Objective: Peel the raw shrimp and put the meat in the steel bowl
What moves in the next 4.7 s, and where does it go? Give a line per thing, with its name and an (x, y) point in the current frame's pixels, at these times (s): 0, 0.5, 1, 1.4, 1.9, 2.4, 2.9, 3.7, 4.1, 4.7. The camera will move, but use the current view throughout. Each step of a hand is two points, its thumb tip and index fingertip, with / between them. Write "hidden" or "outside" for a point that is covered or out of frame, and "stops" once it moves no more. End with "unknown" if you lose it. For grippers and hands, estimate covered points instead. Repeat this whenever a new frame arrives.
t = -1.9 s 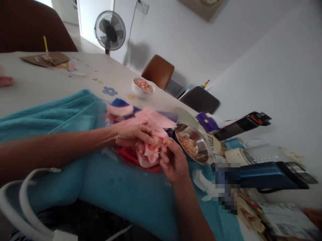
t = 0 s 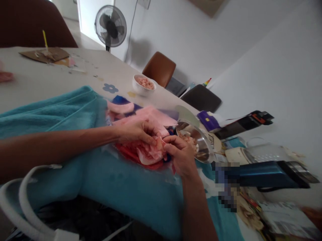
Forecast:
pink fleshy chunk being peeled: (157, 145) (157, 147) (159, 145) (159, 146) (159, 144) (159, 142) (163, 138) (160, 140) (155, 141) (159, 137)
left hand: (159, 146)/(159, 142) (158, 147)/(159, 144) (156, 145)/(158, 141) (156, 146)/(159, 142) (155, 144)/(159, 141) (157, 142)/(160, 139) (160, 137)/(161, 135) (162, 141)/(158, 141) (162, 143)/(156, 143) (161, 140)/(158, 140)
right hand: (161, 144)/(163, 143) (162, 141)/(161, 146) (170, 136)/(167, 137) (163, 137)/(160, 143) (164, 138)/(161, 135) (163, 138)/(161, 129) (177, 139)/(174, 129) (154, 142)/(156, 135) (158, 143)/(157, 135) (163, 140)/(162, 133)

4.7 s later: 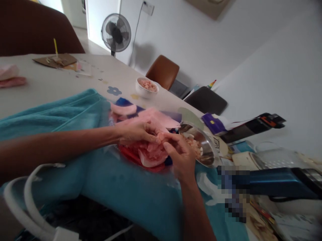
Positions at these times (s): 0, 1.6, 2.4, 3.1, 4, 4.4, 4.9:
pink fleshy chunk being peeled: (160, 139) (162, 143) (161, 140) (162, 142) (154, 150) (159, 149) (159, 145)

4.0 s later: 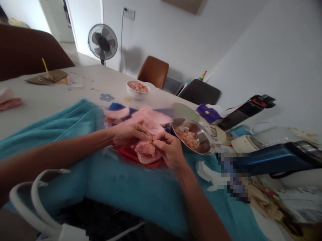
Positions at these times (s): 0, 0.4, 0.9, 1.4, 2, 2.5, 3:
pink fleshy chunk being peeled: (148, 146) (153, 145) (153, 141) (151, 139) (150, 142) (151, 141) (153, 138)
left hand: (152, 140)/(151, 142) (150, 140)/(151, 137) (153, 139)/(149, 134) (154, 136)/(149, 133) (155, 137)/(150, 138) (153, 133)/(152, 135) (152, 131)/(151, 131)
right hand: (153, 141)/(156, 141) (177, 128)/(179, 130) (200, 129)/(197, 130) (163, 132)/(164, 127) (152, 141)/(153, 138) (157, 135)/(155, 132) (164, 131)/(161, 130)

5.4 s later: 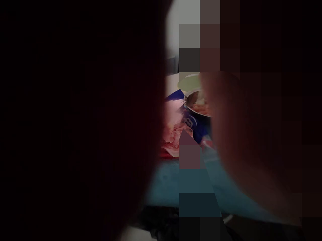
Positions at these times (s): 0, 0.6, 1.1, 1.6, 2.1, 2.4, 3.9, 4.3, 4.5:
left hand: (167, 124)/(162, 124) (167, 125)/(165, 125) (169, 124)/(164, 124) (170, 123)/(165, 126) (173, 129)/(171, 132) (175, 131)/(172, 137) (170, 127)/(169, 127) (173, 128)/(169, 129) (173, 129)/(171, 130)

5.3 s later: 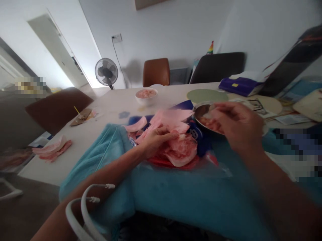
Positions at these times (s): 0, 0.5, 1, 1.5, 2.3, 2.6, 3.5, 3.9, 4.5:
left hand: (179, 134)/(172, 137) (179, 132)/(174, 137) (182, 138)/(178, 144) (182, 140)/(178, 146) (179, 136)/(177, 139) (181, 138)/(174, 143) (179, 133)/(174, 142) (180, 135)/(177, 142) unknown
right hand: (210, 113)/(210, 106) (179, 140)/(178, 138) (181, 141)/(181, 139) (182, 142)/(183, 140) (215, 112)/(214, 111) unknown

